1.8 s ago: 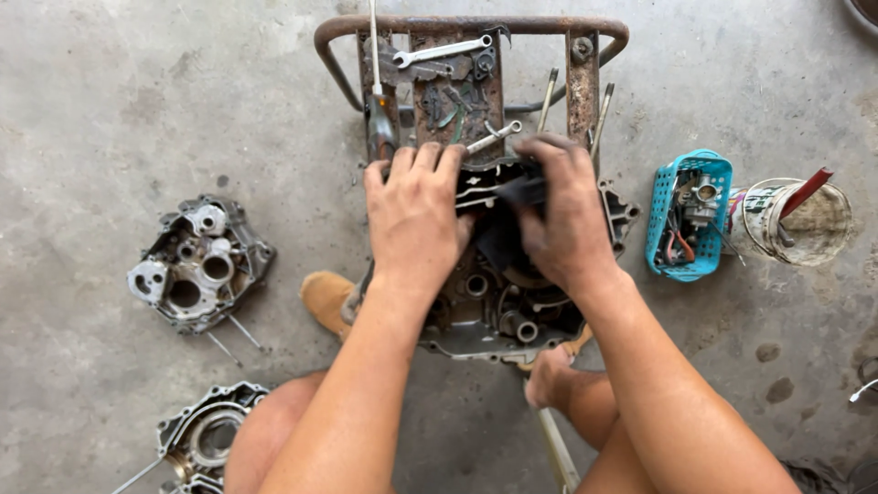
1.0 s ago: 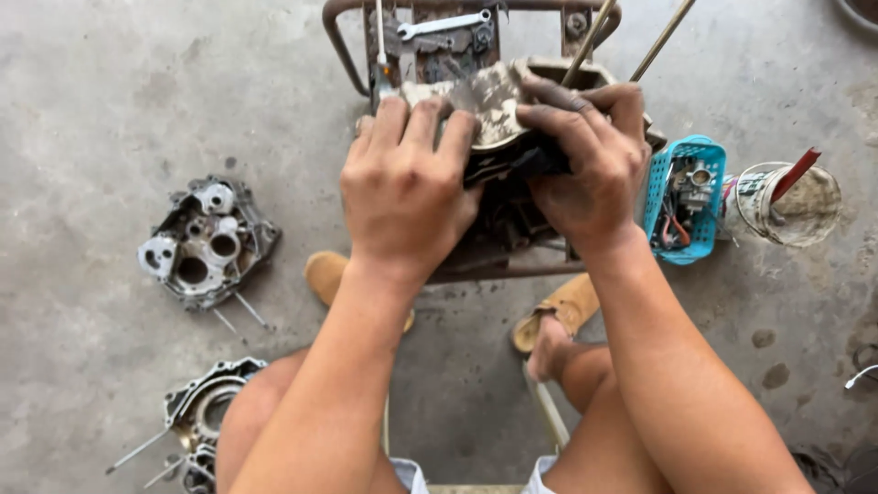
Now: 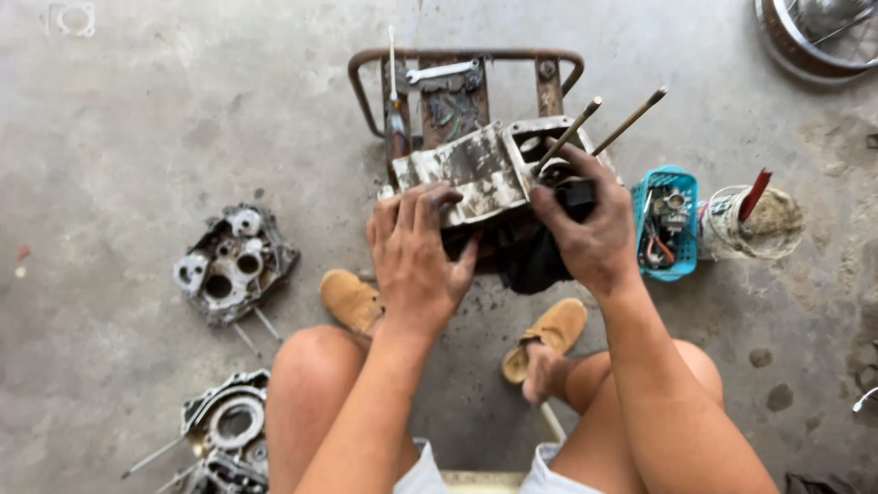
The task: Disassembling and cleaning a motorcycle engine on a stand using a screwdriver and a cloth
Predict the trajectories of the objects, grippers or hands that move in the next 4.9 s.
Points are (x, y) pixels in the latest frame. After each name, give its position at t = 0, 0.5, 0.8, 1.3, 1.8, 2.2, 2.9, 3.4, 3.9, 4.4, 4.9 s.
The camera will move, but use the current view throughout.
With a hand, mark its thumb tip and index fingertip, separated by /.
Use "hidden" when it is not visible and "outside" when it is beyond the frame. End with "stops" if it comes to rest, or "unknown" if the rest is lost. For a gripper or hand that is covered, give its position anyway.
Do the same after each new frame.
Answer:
engine crankcase half with two long studs: (497, 185) (489, 196) (496, 198) (504, 193) (479, 216) (487, 216) (476, 230) (467, 201) (478, 218) (472, 208) (477, 202)
black cloth: (549, 247) (535, 217) (529, 226) (542, 226) (534, 175) (562, 177) (529, 281) (532, 227) (531, 188) (636, 174) (524, 177)
left hand: (481, 248)/(457, 196) (499, 229)/(463, 196) (471, 201)/(445, 155) (504, 254)/(455, 193) (463, 261)/(425, 220) (468, 162)/(510, 137) (503, 178)/(505, 175) (490, 170)/(475, 174) (469, 173)/(465, 168) (463, 160)/(458, 182) (497, 275)/(458, 151)
right hand: (528, 195)/(550, 147) (546, 158)/(531, 171) (559, 167)/(531, 189) (573, 148)/(553, 162) (498, 146)/(491, 174) (522, 158)/(527, 160) (486, 240)/(493, 234) (473, 232)/(476, 220) (501, 224)/(491, 196) (672, 157)/(696, 79) (509, 168)/(503, 156)

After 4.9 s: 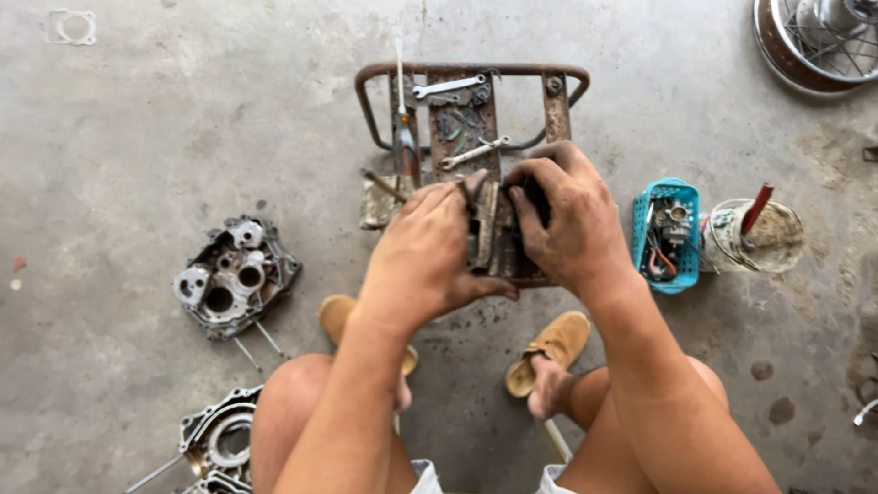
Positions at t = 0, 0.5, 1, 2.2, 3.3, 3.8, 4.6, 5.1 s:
engine crankcase half with two long studs: (487, 226) (487, 225) (506, 224) (516, 231) (514, 226) stops
black cloth: (535, 203) (521, 210) (532, 189) (550, 197) (557, 224) (553, 235) (558, 226) (566, 200)
left hand: (507, 298)/(467, 175) (517, 303)/(467, 200) (516, 260)/(483, 180) (511, 243)/(502, 164) (540, 277)/(502, 158) (542, 270)/(503, 160) (548, 277)/(498, 154) (541, 273)/(502, 156)
right hand: (519, 194)/(514, 183) (511, 201)/(516, 192) (520, 178)/(525, 170) (529, 186)/(530, 177) (531, 214)/(528, 191) (546, 217)/(524, 201) (552, 207)/(529, 190) (549, 188)/(535, 167)

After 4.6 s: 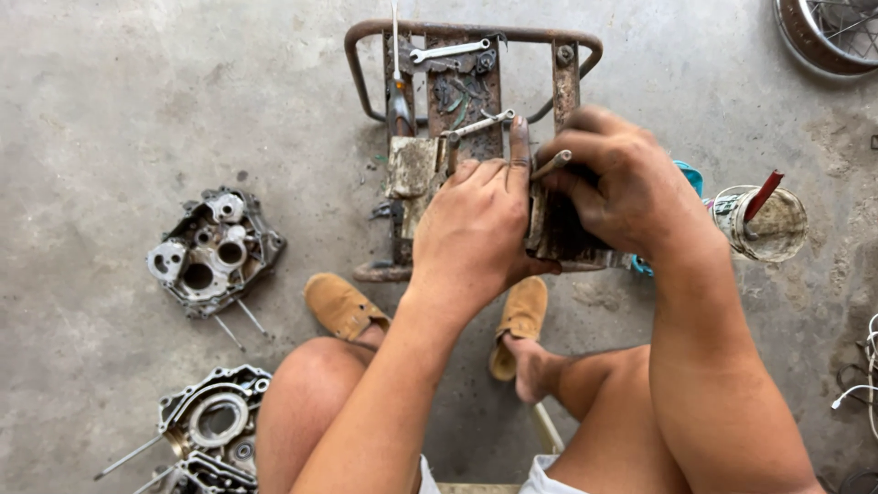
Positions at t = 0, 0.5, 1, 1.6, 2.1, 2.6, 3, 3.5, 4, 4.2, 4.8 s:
black cloth: (569, 206) (580, 178) (566, 189) (591, 215) (599, 230) (605, 202) (567, 177) (559, 201) (550, 234) (559, 192) (558, 243)
left hand: (553, 260)/(509, 122) (545, 256)/(514, 125) (547, 242)/(509, 133) (549, 253)/(509, 118) (558, 262)/(508, 122) (550, 264)/(505, 115) (530, 255)/(505, 113) (543, 254)/(505, 114) (519, 222)/(511, 109) (532, 234)/(512, 112) (512, 218)/(519, 114)
right hand: (564, 184)/(540, 165) (562, 163)/(549, 139) (564, 170)/(542, 143) (566, 217)/(571, 160) (589, 205)/(584, 179) (600, 161)/(612, 137) (551, 164)/(551, 140) (540, 185)/(536, 165) (544, 223)/(534, 195) (551, 175)/(545, 162) (553, 229)/(544, 208)

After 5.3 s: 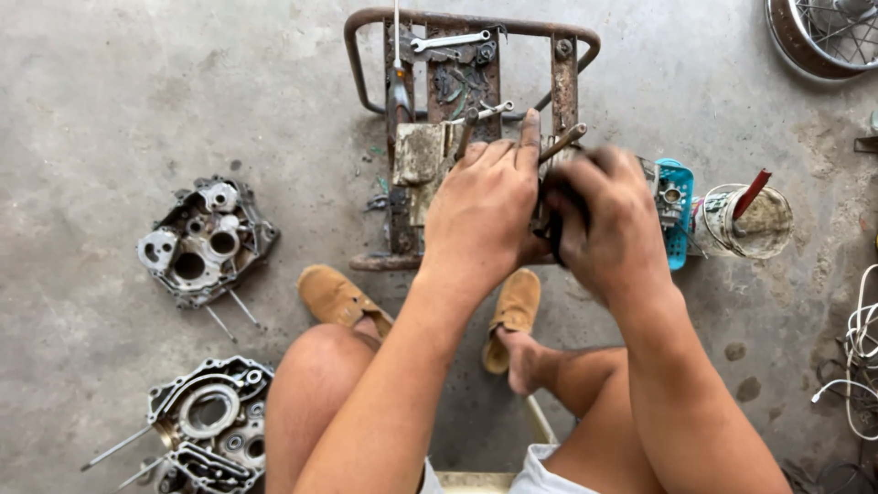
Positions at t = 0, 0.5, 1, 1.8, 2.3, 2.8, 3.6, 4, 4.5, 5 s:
engine crankcase half with two long studs: (524, 192) (522, 183) (510, 181) (521, 180) (518, 178) (520, 182) stops
black cloth: (562, 217) (564, 193) (666, 160) (579, 216) (576, 186) (576, 184) (576, 166) (566, 186) (560, 201) (560, 203)
left hand: (526, 221)/(522, 110) (532, 233)/(522, 104) (533, 246)/(514, 101) (530, 237)/(519, 105) (531, 242)/(516, 104) (533, 242)/(518, 101) (533, 239)/(513, 106) (525, 234)/(515, 102) (520, 244)/(504, 120) (517, 252)/(506, 132)
right hand: (557, 197)/(551, 173) (561, 171)/(554, 156) (711, 112)/(741, 74) (566, 215)/(575, 175) (561, 184)/(572, 157) (564, 167)/(579, 163) (562, 163)/(577, 162) (556, 188)/(563, 182) (559, 174)/(571, 204) (563, 176)/(572, 213)

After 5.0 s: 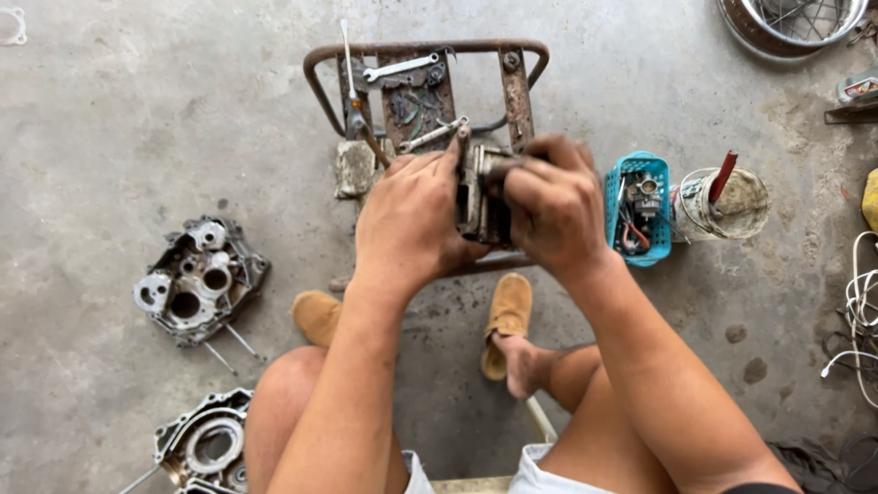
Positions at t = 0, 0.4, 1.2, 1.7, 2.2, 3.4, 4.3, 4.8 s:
black cloth: (501, 199) (552, 187) (547, 186) (515, 182) (516, 188) (514, 213) (516, 230) (521, 200)
left hand: (478, 251)/(450, 140) (476, 235)/(446, 138) (482, 233)/(451, 119) (480, 234)/(455, 128) (482, 237)/(451, 120) (476, 214)/(447, 135) (474, 213)/(449, 123) (477, 234)/(458, 126)
right hand: (498, 174)/(514, 207) (495, 233)/(525, 259) (529, 187)/(525, 167) (497, 183)/(493, 158) (497, 181)/(490, 163) (498, 220)/(493, 209) (501, 236)/(494, 221) (509, 188)/(508, 173)

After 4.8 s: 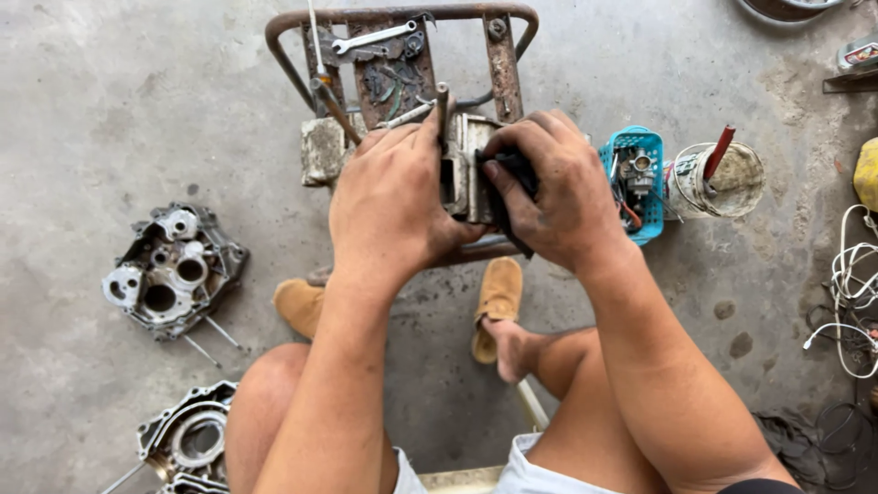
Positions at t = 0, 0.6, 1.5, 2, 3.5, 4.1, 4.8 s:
engine crankcase half with two long studs: (447, 167) (448, 166) (445, 194) (436, 180) (439, 153) (439, 170) (447, 191)
black cloth: (510, 185) (506, 174) (478, 223) (448, 188) (439, 273) (429, 312) (366, 307)
left hand: (463, 222)/(439, 102) (466, 230)/(431, 93) (440, 206)/(443, 115) (414, 213)/(407, 124) (492, 202)/(393, 78) (474, 201)/(420, 90) (325, 172)/(335, 169)
right hand: (497, 172)/(496, 155) (493, 167)/(490, 153) (472, 166)/(478, 133) (408, 204)/(420, 108) (418, 274)/(425, 222) (429, 268)/(443, 279) (451, 143)/(439, 160)

